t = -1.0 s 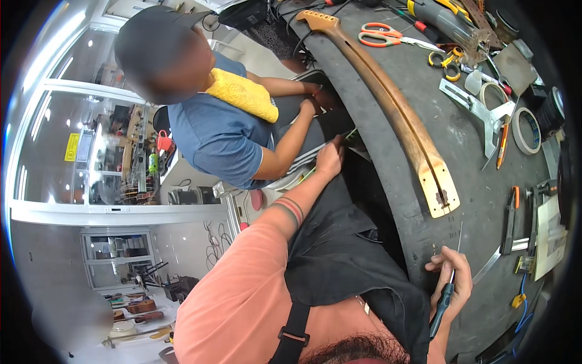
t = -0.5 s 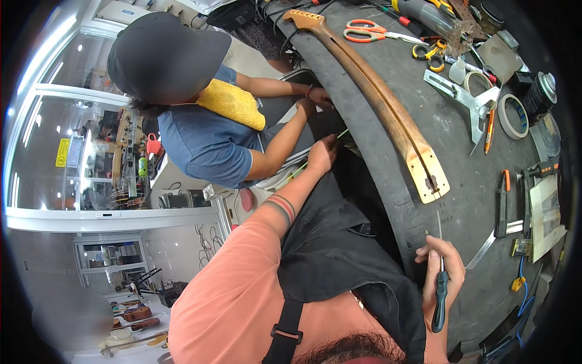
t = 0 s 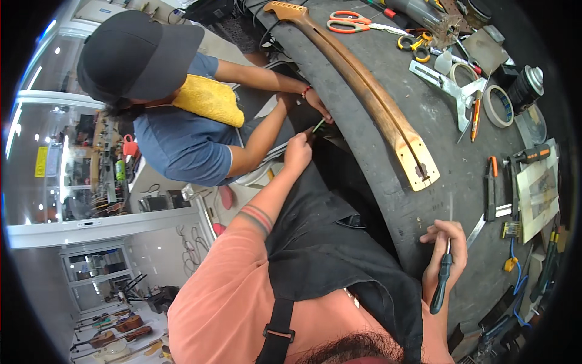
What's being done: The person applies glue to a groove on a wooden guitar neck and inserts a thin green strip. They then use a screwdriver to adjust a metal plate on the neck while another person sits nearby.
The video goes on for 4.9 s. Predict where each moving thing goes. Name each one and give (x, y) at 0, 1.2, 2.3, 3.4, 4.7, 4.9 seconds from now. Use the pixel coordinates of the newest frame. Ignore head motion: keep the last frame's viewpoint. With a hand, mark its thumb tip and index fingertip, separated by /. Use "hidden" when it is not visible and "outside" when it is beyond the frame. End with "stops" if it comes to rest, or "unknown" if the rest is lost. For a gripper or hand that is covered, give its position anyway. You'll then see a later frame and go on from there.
thin green rod: (314, 130) (439, 149) (560, 153) (553, 131) (524, 88) (526, 94)
dark green-handled screwdriver: (446, 264) hidden (503, 140) stops
left hand: (311, 137)/(312, 129) (487, 211)/(524, 201) (409, 13)/(407, 10) (407, 9)/(406, 6) (414, 15)/(410, 8) (411, 16)/(408, 9)
right hand: (444, 232)/(439, 220) (522, 258)/(534, 238) unknown

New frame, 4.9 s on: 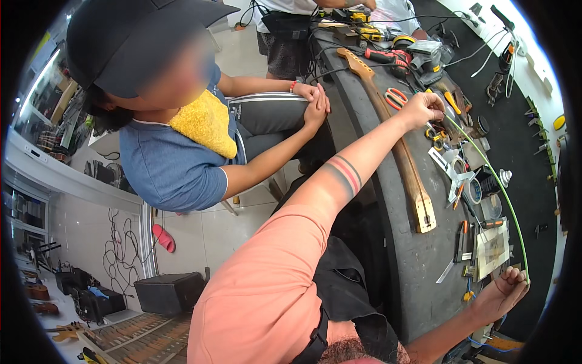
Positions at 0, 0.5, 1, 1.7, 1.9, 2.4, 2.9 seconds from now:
thin green rod: (500, 183) (495, 187) (441, 191) (424, 195) (425, 194) (431, 205) (447, 200)
left hand: (444, 117)/(444, 112) (429, 99)/(430, 95) (424, 110)/(423, 96) (407, 239)/(414, 233) (404, 240)/(411, 234) (403, 222)/(428, 203) (419, 197)/(443, 186)
right hand: (523, 287)/(523, 279) (515, 290)/(521, 268) (450, 266)/(442, 264) (437, 262)/(439, 256) (437, 261)/(440, 255) (438, 262)/(446, 255) (465, 266)/(467, 252)

